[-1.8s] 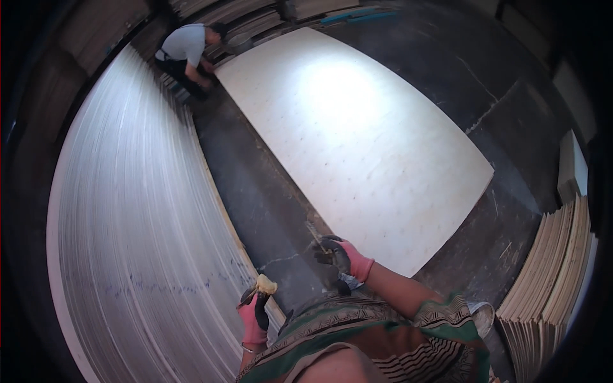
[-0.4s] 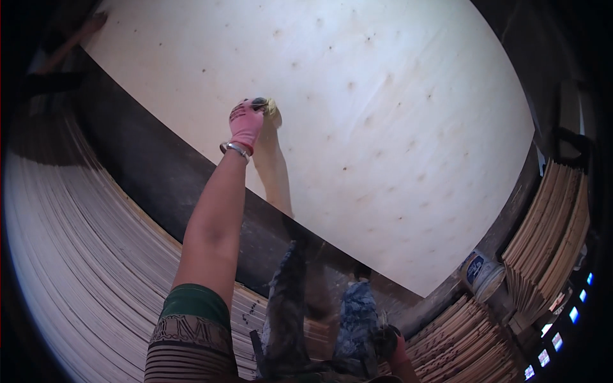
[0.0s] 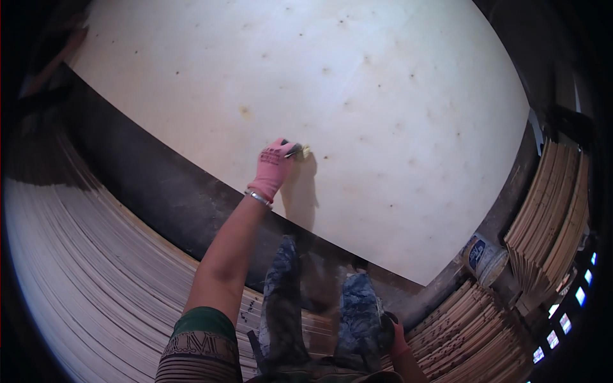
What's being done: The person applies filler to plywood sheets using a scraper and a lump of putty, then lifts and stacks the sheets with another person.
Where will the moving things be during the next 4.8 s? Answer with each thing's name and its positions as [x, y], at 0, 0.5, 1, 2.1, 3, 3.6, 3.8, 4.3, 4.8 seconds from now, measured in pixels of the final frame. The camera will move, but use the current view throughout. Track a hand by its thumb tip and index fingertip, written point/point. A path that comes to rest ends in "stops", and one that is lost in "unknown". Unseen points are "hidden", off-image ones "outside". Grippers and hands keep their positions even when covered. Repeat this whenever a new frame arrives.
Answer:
scraper with lump of yellow putty: [302, 151] [324, 199] [170, 84] [228, 298] outside outside outside hidden outside
narrow metal blade: hidden [381, 259] [310, 76] [266, 168] outside outside outside outside outside
left hand: [293, 153]/[297, 146] [313, 202]/[314, 195] [164, 87]/[163, 85] [224, 303]/[227, 289] outside outside outside unknown
right hand: [385, 317]/[379, 316] [385, 270]/[384, 266] [321, 88]/[325, 74] [281, 176]/[277, 179] outside outside outside outside outside

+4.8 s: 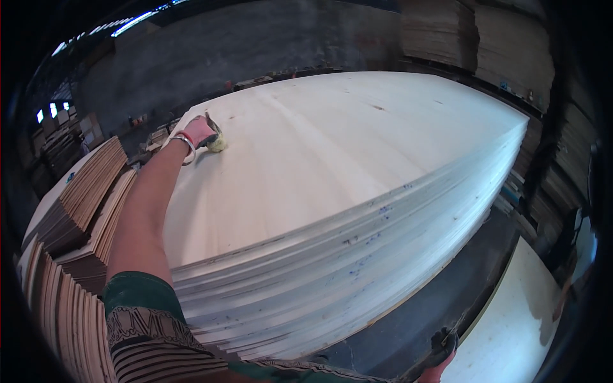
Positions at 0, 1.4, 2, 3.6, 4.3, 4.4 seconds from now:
scraper with lump of yellow putty: [216, 141] [426, 97] [446, 103] [83, 213] [378, 100] [389, 104]
narrow metal blade: [458, 324] [501, 112] [497, 112] [451, 103] [468, 121] [475, 125]
left hand: [213, 137]/[210, 132] [427, 93]/[424, 94] [449, 99]/[442, 98] [50, 202]/[60, 178] [383, 96]/[378, 93] [393, 101]/[384, 97]
right hand: [455, 336]/[454, 330] [506, 125]/[504, 117] [501, 124]/[501, 116] [463, 109]/[456, 108] [481, 135]/[481, 129] [485, 137]/[484, 132]

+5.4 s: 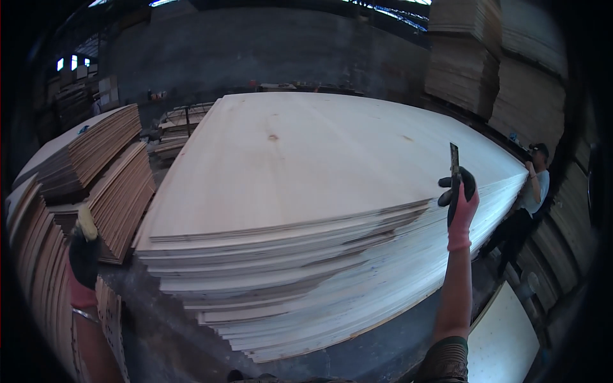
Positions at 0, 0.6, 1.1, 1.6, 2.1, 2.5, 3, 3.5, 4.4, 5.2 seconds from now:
scraper with lump of yellow putty: [86, 222] [114, 222] [174, 137] [206, 97] [261, 102] [239, 102] [230, 94] [260, 90] [342, 106] [369, 93]
narrow metal blade: [454, 159] [316, 173] [376, 234] [190, 148] [224, 165] [222, 147] [258, 109] [232, 95] [235, 92] [265, 87]
left hand: [79, 234]/[82, 217] [108, 225]/[113, 216] [167, 137]/[175, 134] [202, 94]/[208, 94] [260, 98]/[264, 96] [238, 98]/[243, 95] [229, 91]/[231, 90] [259, 88]/[262, 89] [342, 102]/[350, 101] [369, 89]/[373, 90]
right hand: [460, 179]/[456, 168] [313, 201]/[315, 187] [357, 273]/[386, 257] [164, 168]/[173, 154] [202, 186]/[213, 181] [205, 156]/[216, 153] [254, 107]/[258, 108] [228, 96]/[231, 98] [235, 92]/[234, 94] [263, 88]/[263, 88]

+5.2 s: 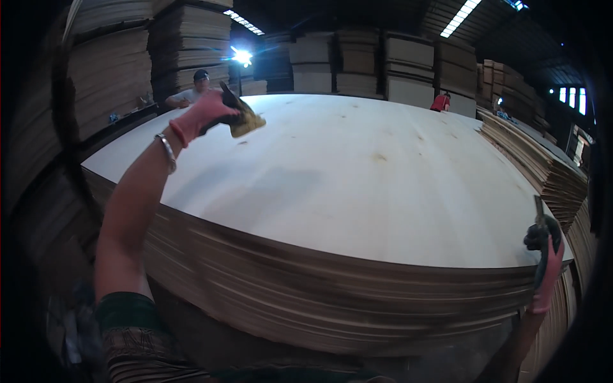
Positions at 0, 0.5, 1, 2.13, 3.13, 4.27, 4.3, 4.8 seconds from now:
scraper with lump of yellow putty: [245, 121] [252, 135] [139, 153] [405, 378] [551, 324] [577, 203] [580, 192] [584, 157]
narrow metal blade: [539, 210] [507, 201] [449, 175] [496, 343] [560, 304] [580, 194] [583, 185] [569, 178]
large pale plywood sheet: [330, 163] [330, 163] [330, 163] [330, 163] [330, 163] [580, 200] [583, 200] [582, 186]
left hand: [238, 114]/[240, 109] [251, 132]/[248, 123] [130, 148]/[140, 144] [393, 381]/[397, 372] [543, 329]/[550, 314] [573, 210]/[581, 199] [575, 201]/[584, 190] [584, 163]/[583, 151]
right hand: [547, 229]/[543, 218] [518, 215]/[514, 210] [456, 175]/[461, 176] [490, 365]/[489, 353] [558, 308]/[558, 302] [578, 211]/[585, 199] [580, 202]/[587, 190] [569, 190]/[570, 184]

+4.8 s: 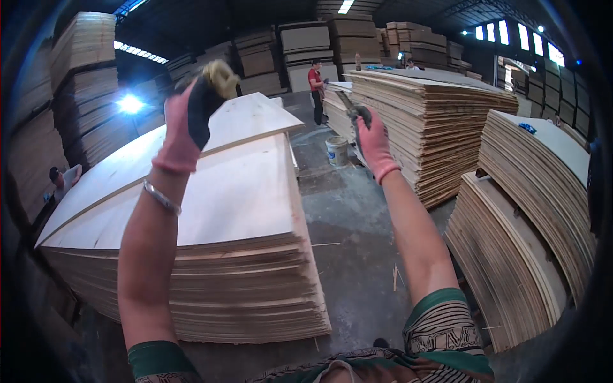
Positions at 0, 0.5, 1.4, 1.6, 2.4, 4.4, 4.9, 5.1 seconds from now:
scraper with lump of yellow putty: [218, 78] [383, 122] [272, 97] [268, 100] [253, 117] hidden [230, 88] [222, 127]
narrow metal blade: [346, 101] [427, 177] [399, 201] [386, 173] [282, 86] hidden hidden [323, 161]
large pale plywood sheet: [153, 148] [291, 103] [273, 90] [267, 96] [262, 94] [201, 121] [248, 142] [242, 191]
left hand: [216, 87]/[218, 71] [383, 131]/[384, 121] [276, 101]/[270, 97] [272, 101]/[265, 98] [260, 116]/[249, 116] unknown
right hand: [356, 117]/[359, 108] [429, 187]/[427, 180] [400, 202]/[399, 202] [389, 174]/[387, 177] [283, 91]/[279, 89] [286, 174]/[287, 178] [307, 164]/[306, 168] [320, 161]/[319, 165]

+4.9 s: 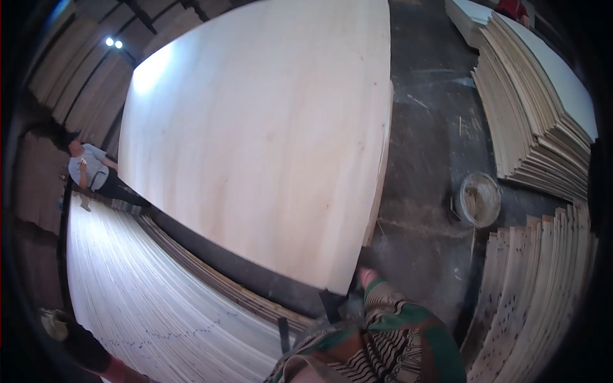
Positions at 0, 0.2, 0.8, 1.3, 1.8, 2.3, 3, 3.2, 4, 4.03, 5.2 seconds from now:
scraper with lump of yellow putty: [55, 326] [120, 324] [168, 262] [196, 234] [221, 236] [204, 299] [189, 217] [203, 197] [241, 176] [243, 177] [222, 162]
narrow metal blade: hidden [417, 257] [386, 240] [376, 183] [231, 259] [197, 305] [213, 187] [248, 185] [265, 238] [265, 239] [250, 145]
large pale plywood sheet: [263, 134] [281, 157] stops
left hand: [67, 327]/[57, 314] [117, 329]/[108, 320] [170, 264]/[165, 256] [205, 233]/[200, 229] [214, 239]/[219, 232] [198, 302]/[202, 297] [185, 218]/[187, 216] [200, 197]/[202, 195] [240, 175]/[243, 172] [242, 177]/[245, 174] [220, 162]/[221, 160]
right hand: [381, 251]/[376, 257] [411, 256]/[405, 259] [385, 245]/[383, 247] [377, 188]/[376, 191] [247, 245]/[236, 244] [204, 294]/[202, 298] [216, 187]/[217, 192] [249, 187]/[250, 190] [264, 238]/[264, 243] [263, 239]/[264, 243] [253, 149]/[255, 146]

